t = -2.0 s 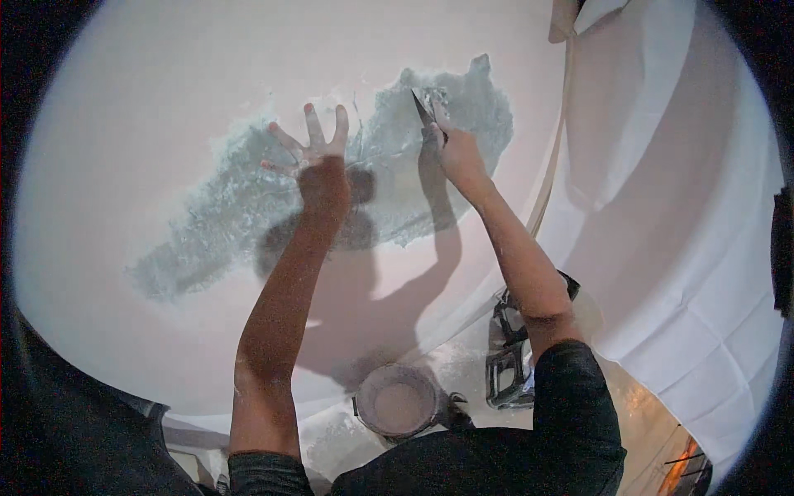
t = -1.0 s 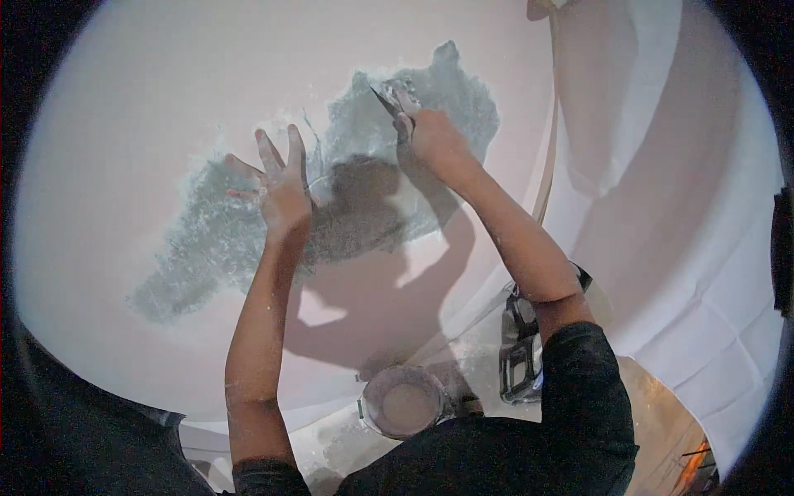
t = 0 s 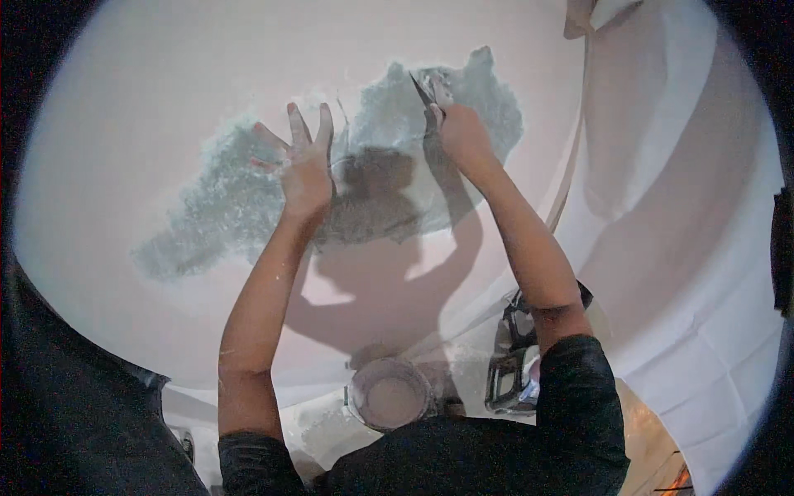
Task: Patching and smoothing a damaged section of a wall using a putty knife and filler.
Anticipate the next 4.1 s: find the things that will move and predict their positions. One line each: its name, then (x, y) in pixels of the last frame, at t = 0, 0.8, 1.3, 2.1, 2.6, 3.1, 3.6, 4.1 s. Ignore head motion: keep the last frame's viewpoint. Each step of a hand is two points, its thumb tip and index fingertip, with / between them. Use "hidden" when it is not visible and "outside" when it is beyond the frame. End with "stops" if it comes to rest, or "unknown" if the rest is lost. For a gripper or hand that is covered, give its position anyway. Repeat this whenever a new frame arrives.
metal putty knife with orange handle: (435, 94) (523, 141) (473, 175) (472, 249) (443, 288) (420, 333) (409, 364) (398, 210)
left hand: (324, 173)/(326, 109) (318, 173)/(316, 112) (350, 191)/(328, 162) (463, 233)/(457, 251) (427, 262)/(434, 273) (391, 311)/(408, 316) (389, 345)/(406, 344) (370, 337)/(375, 331)
right hand: (428, 108)/(435, 113) (523, 157)/(529, 132) (470, 195)/(466, 180) (480, 289)/(471, 283) (463, 340)/(444, 343) (456, 362)/(447, 373) (442, 388)/(446, 401) (393, 240)/(393, 206)

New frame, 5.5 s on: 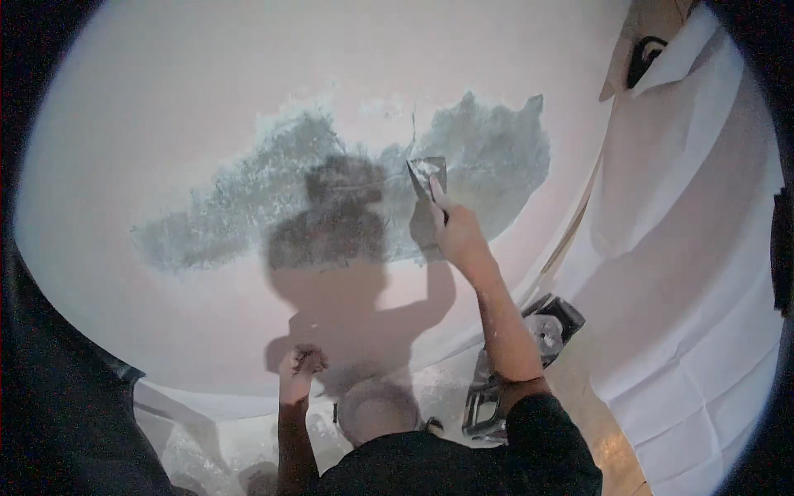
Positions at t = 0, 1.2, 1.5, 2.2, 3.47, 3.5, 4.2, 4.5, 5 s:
metal putty knife with orange handle: (433, 186) (438, 181) (442, 180) (432, 339) (505, 211) (504, 210) (505, 210) (511, 193) (503, 204)
left hand: (315, 354)/(316, 350) (270, 380)/(271, 377) (271, 377)/(273, 375) (341, 384)/(344, 383) (415, 359)/(421, 360) (413, 362)/(419, 363) (415, 348)/(421, 349) (412, 352)/(419, 354) (414, 356)/(421, 357)
right hand: (434, 206)/(435, 178) (434, 200)/(438, 188) (439, 201)/(444, 194) (436, 357)/(444, 333) (506, 227)/(496, 232) (506, 227)/(496, 234) (506, 226)/(502, 234) (513, 215)/(506, 197) (507, 218)/(497, 218)

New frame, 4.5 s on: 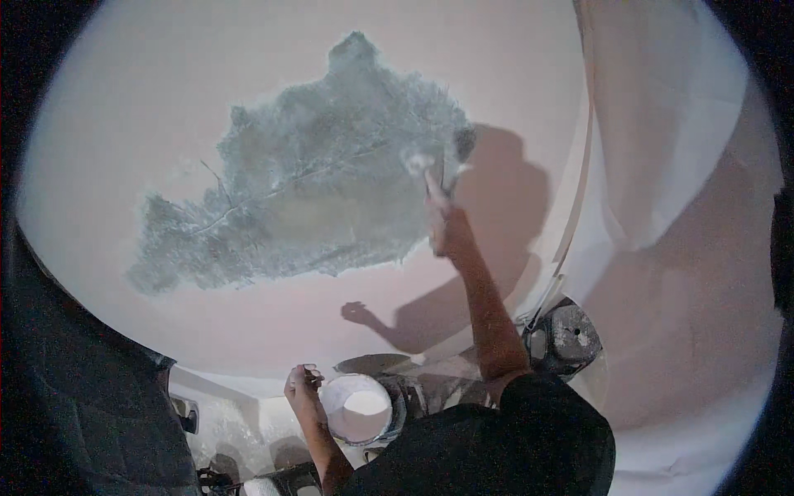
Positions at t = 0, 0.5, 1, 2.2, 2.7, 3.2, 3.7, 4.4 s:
metal putty knife with orange handle: (429, 176) (431, 190) (397, 248) (269, 238) (251, 239) (214, 246) (206, 239) (208, 277)
left hand: (296, 367)/(309, 369) (292, 371)/(307, 373) (290, 383)/(303, 383) (213, 406)/(223, 404) (212, 404)/(223, 402) (209, 399)/(219, 396) (195, 349)/(195, 339) (204, 352)/(205, 339)
right hand: (428, 207)/(429, 181) (433, 210)/(427, 210) (406, 279)/(400, 256) (269, 263)/(278, 258) (251, 260)/(253, 240) (214, 269)/(215, 252) (213, 261)/(207, 238) (209, 287)/(207, 267)

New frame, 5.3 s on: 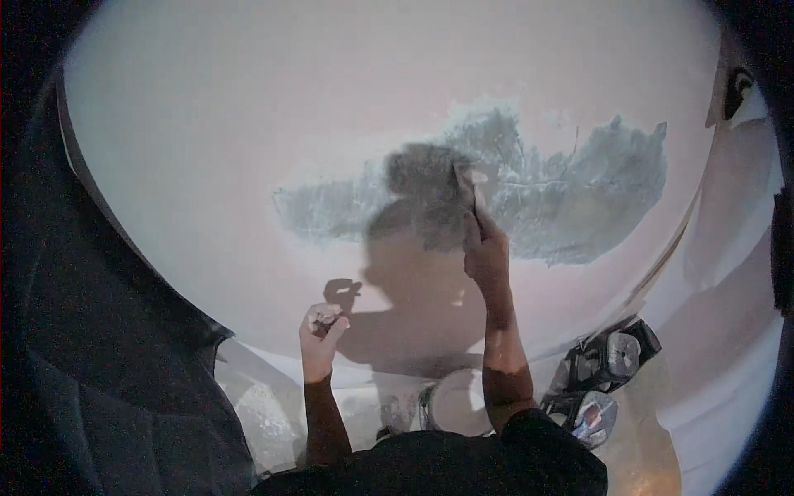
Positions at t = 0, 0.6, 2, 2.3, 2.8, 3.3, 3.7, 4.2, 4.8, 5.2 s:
metal putty knife with orange handle: (473, 195) (456, 225) (435, 190) (431, 191) (432, 188) (435, 188) (434, 197) (435, 188) (433, 185) (434, 192)
left hand: (344, 319)/(335, 309) (335, 314)/(326, 305) (320, 330)/(314, 323) (312, 332)/(305, 326) (307, 328)/(303, 328) (308, 329)/(304, 327) (313, 327)/(308, 322) (311, 322)/(309, 317) stops
right hand: (467, 218)/(471, 196) (447, 240)/(453, 215) (430, 213)/(432, 220) (428, 214)/(431, 231) (429, 215)/(439, 185) stops

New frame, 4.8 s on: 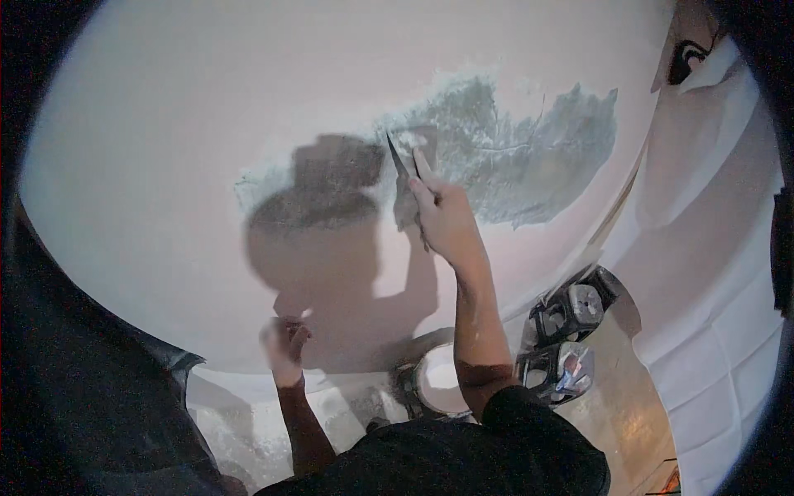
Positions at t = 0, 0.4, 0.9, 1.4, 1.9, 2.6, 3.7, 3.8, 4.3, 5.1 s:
metal putty knife with orange handle: (414, 157) (415, 164) (414, 156) (428, 153) (436, 137) (369, 228) (299, 199) (312, 228) (394, 221) (502, 208)
left hand: (303, 328)/(296, 322) (298, 329)/(290, 323) (304, 324)/(297, 319) (288, 327)/(292, 322) (302, 325)/(296, 320) (274, 336)/(266, 334) (262, 346)/(257, 342) (263, 346)/(258, 344) (288, 340)/(282, 339) (436, 342)/(430, 341)
right hand: (416, 186)/(418, 161) (416, 186)/(419, 160) (417, 183)/(418, 158) (434, 179)/(435, 153) (436, 167)/(440, 148) (363, 253)/(363, 237) (298, 234)/(300, 194) (311, 258)/(315, 223) (395, 236)/(394, 229) (499, 223)/(500, 206)

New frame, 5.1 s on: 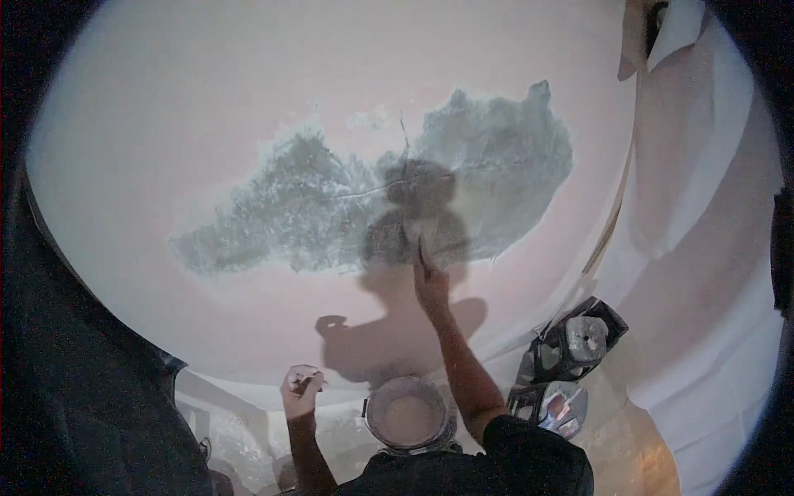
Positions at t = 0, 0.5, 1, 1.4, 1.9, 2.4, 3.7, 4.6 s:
metal putty knife with orange handle: (422, 246) (456, 252) (493, 242) (518, 182) (524, 204) (529, 207) (441, 246) (493, 219)
left hand: (320, 374)/(313, 373) (306, 355)/(301, 356) (333, 349)/(328, 354) (415, 327)/(411, 330) (448, 321)/(445, 324) (469, 307)/(465, 310) (389, 328)/(384, 330) (398, 323)/(393, 322)
right hand: (417, 263)/(421, 243) (452, 259)/(451, 258) (482, 247)/(486, 233) (516, 201)/(518, 186) (521, 212)/(522, 195) (528, 220)/(526, 220) (444, 264)/(447, 242) (490, 240)/(493, 214)

